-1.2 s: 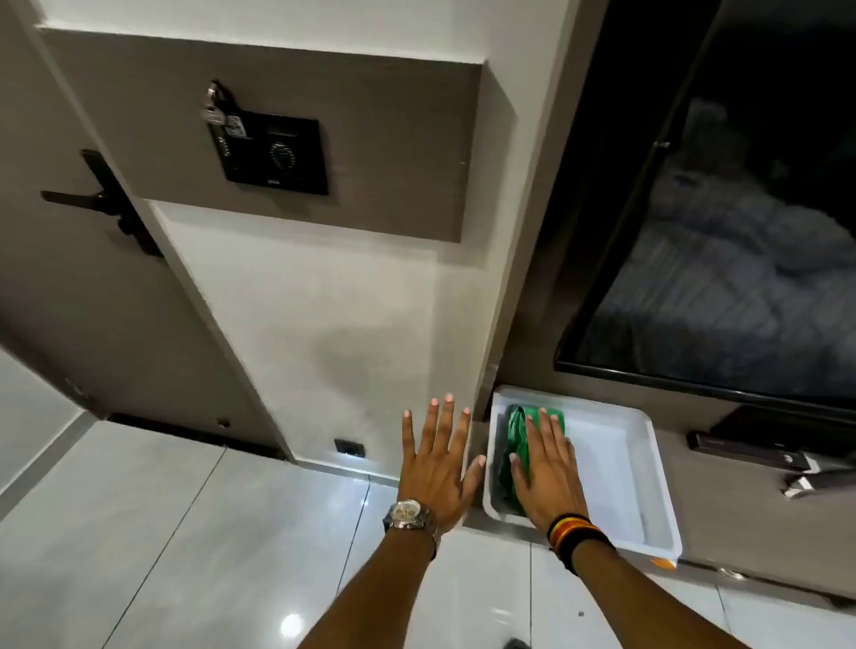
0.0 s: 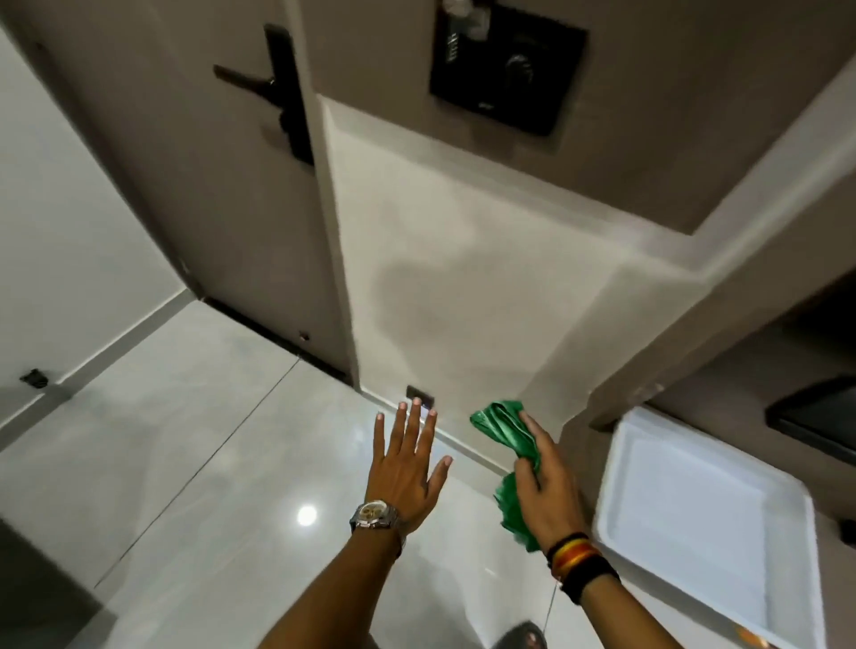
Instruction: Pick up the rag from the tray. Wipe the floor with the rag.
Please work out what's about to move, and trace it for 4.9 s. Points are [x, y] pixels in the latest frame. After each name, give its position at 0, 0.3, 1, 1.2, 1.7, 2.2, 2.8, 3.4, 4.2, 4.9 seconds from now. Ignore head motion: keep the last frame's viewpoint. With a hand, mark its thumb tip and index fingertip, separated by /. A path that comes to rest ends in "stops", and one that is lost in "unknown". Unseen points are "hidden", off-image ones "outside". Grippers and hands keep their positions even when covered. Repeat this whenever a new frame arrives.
green rag: [515, 468] [451, 480] [422, 491] [426, 496] [460, 477] [410, 460] [431, 453] [414, 451] [422, 453] [393, 441]
left hand: [448, 456]/[431, 414] [405, 496]/[390, 464] [402, 498]/[391, 478] [390, 490]/[378, 471] [370, 472]/[356, 453] stops
right hand: [524, 462]/[522, 415] [456, 467]/[456, 434] [428, 502]/[428, 473] [414, 497]/[417, 474] [456, 477]/[452, 460] [400, 464]/[394, 446] [422, 454]/[419, 439] [407, 457]/[399, 441] [420, 459]/[409, 443] [389, 447]/[377, 433]

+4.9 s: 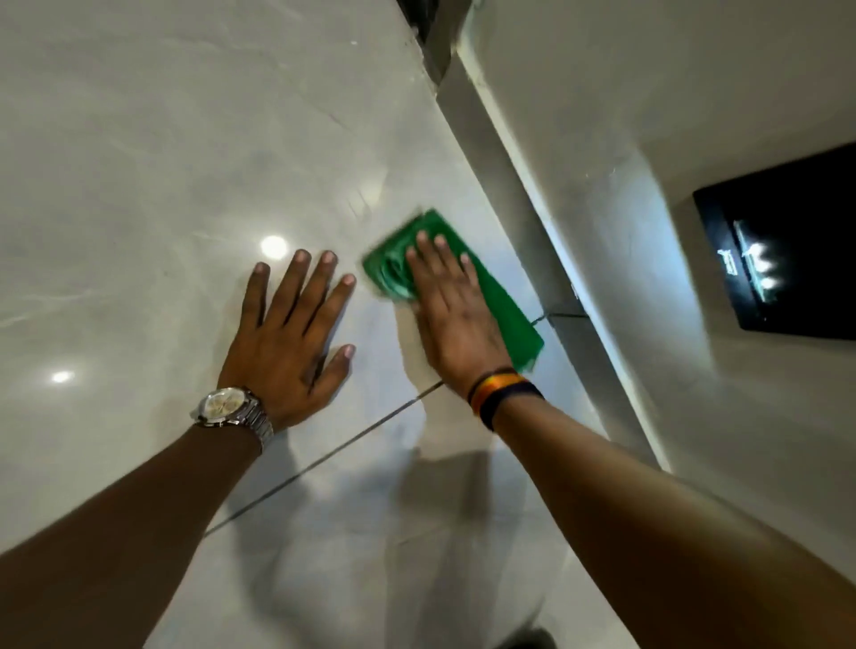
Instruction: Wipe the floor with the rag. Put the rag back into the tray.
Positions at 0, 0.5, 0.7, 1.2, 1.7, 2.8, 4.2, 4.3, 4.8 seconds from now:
green rag: [455, 292] [430, 170] [429, 216] [390, 140] [466, 237] [539, 434] hidden hidden hidden
right hand: [435, 299]/[423, 242] [397, 160]/[403, 103] [395, 215]/[389, 158] [357, 138]/[349, 72] [436, 232]/[449, 175] [509, 431]/[533, 388] unknown

